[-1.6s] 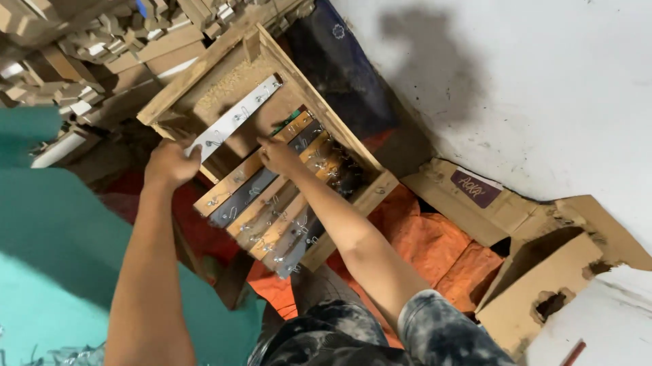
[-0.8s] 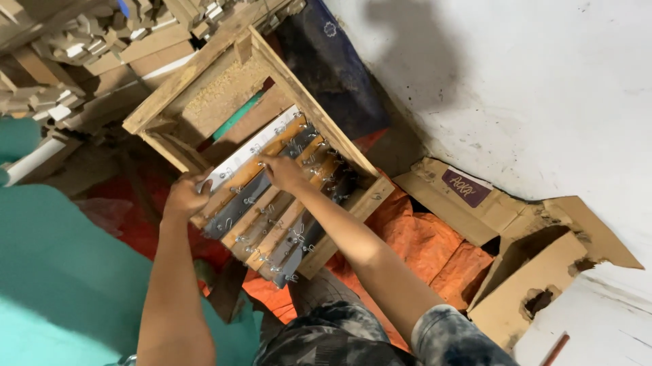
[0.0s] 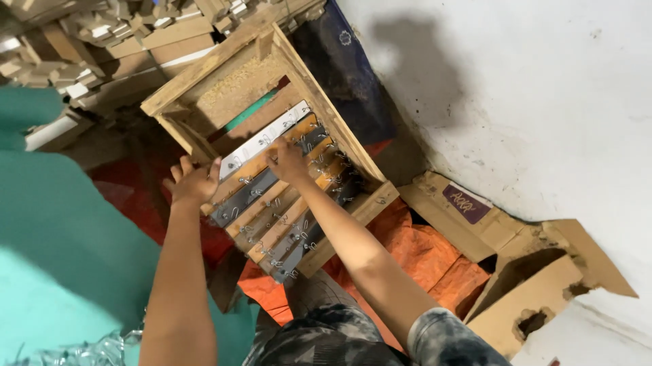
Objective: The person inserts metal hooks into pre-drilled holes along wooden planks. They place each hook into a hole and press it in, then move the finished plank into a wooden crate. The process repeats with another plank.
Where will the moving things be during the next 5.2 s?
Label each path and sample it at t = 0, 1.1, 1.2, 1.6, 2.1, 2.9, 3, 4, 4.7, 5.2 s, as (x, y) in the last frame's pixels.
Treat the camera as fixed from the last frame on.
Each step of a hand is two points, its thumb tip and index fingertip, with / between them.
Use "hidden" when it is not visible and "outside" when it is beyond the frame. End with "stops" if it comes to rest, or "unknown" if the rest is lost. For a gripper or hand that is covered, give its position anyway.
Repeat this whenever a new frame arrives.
white plank with hooks: (263, 140) (232, 175) stops
pile of large metal hooks: (87, 354) outside outside outside outside stops
left hand: (219, 160)/(211, 167) outside outside outside outside outside outside outside outside outside
right hand: (266, 158)/(275, 145) outside outside outside outside outside outside outside unknown

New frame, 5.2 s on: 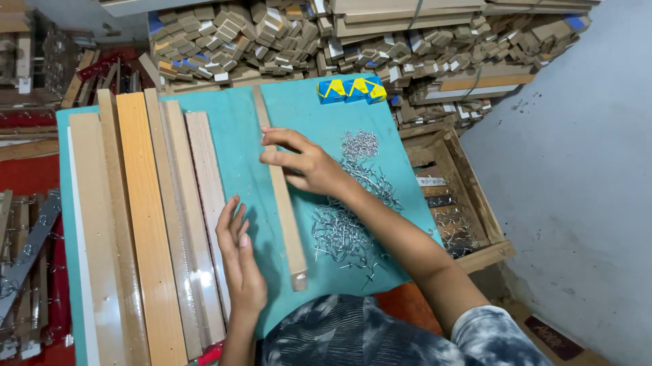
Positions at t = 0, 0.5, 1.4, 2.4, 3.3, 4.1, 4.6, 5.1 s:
small metal screw eye: hidden hidden hidden (356, 136) (266, 121) (258, 119) stops
left hand: (241, 236)/(233, 203) (293, 249)/(264, 208) (288, 250)/(271, 213) (297, 239)/(277, 205) (298, 239)/(275, 202) (288, 245)/(274, 205) stops
right hand: (277, 161)/(263, 159) (270, 178)/(264, 183) (356, 130)/(353, 123) (356, 136)/(357, 135) (266, 121)/(265, 115) (261, 120)/(263, 121) (257, 122)/(261, 120) (258, 121)/(252, 115)

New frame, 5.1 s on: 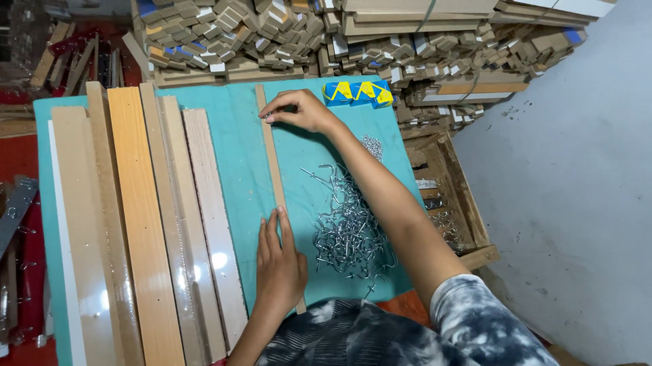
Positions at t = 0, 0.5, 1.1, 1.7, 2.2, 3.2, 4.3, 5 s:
right hand: (266, 122)/(260, 115) (263, 119)/(265, 123) (266, 123)/(261, 121) (263, 119)/(271, 124) (266, 121)/(261, 118) (268, 121)/(258, 110) (261, 121)/(269, 122) (261, 122)/(264, 120)

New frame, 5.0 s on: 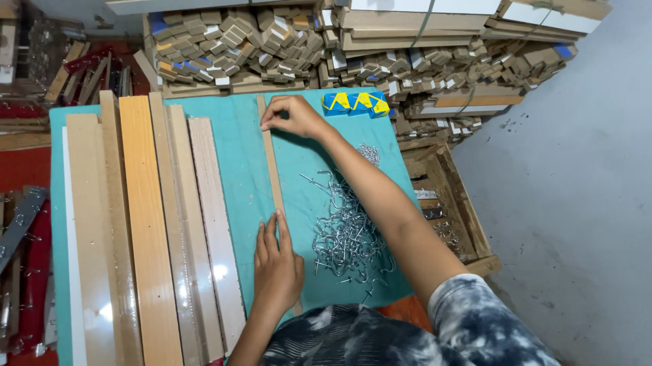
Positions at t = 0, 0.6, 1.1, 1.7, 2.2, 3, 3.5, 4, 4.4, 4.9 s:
light brown wooden plank: (278, 202) (277, 201) (279, 203) (279, 205) (278, 202) (278, 194) (274, 192) (273, 188) (276, 186) (281, 193)
small metal screw eye: hidden hidden hidden hidden hidden hidden hidden hidden (340, 145) (301, 163)
left hand: (291, 255)/(278, 214) (292, 255)/(278, 214) (294, 253)/(279, 213) (295, 256)/(280, 214) (292, 255)/(280, 214) (293, 253)/(280, 211) (290, 249)/(278, 208) (289, 240)/(276, 203) (297, 247)/(265, 208) (296, 269)/(241, 231)
right hand: (260, 129)/(263, 127) (265, 130)/(261, 123) (265, 128)/(264, 125) (267, 126)/(273, 130) (272, 130)/(260, 126) (257, 124)/(268, 127) (352, 114)/(364, 125) (342, 149)/(346, 142) (341, 145)/(342, 143) (303, 167)/(301, 162)

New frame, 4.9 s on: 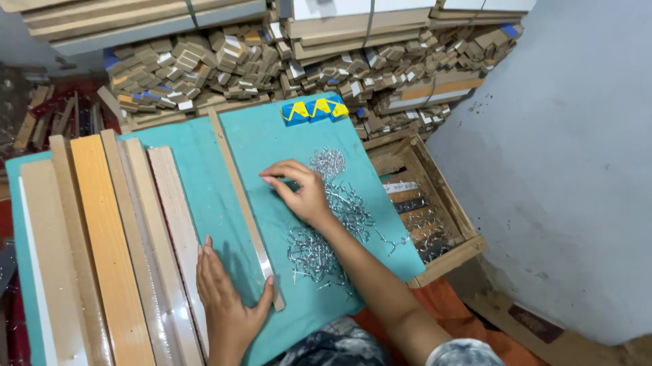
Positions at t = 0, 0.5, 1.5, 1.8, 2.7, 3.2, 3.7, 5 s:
small metal screw eye: (263, 176) (275, 209) (264, 254) (270, 264) stops
left hand: (271, 278)/(208, 250) (276, 271)/(202, 249) (298, 284)/(237, 245) (294, 287)/(249, 245) (285, 287)/(253, 243) stops
right hand: (266, 179)/(262, 175) (276, 213)/(276, 207) (264, 256)/(265, 250) (269, 267)/(272, 263) (268, 268)/(275, 267) (269, 271)/(264, 269) (264, 266)/(273, 266) (271, 273)/(268, 260)

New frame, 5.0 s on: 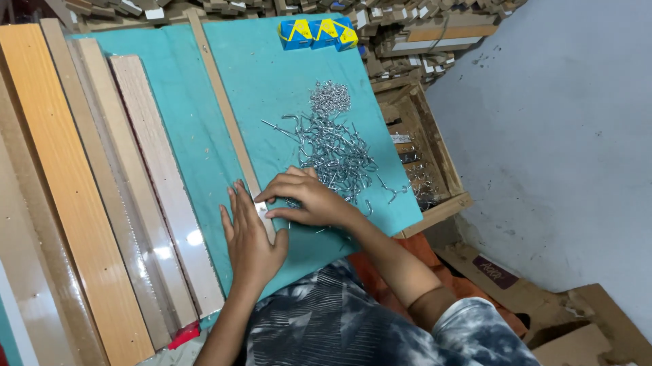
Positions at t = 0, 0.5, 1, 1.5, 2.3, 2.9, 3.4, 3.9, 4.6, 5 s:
right hand: (264, 218)/(261, 203) (257, 215)/(266, 212) (264, 217)/(257, 203) (261, 215)/(263, 211) (262, 213)/(262, 209) (259, 211)/(271, 213) (267, 213)/(264, 211) (263, 213)/(268, 211) (267, 213)/(264, 210) (269, 215)/(261, 211)

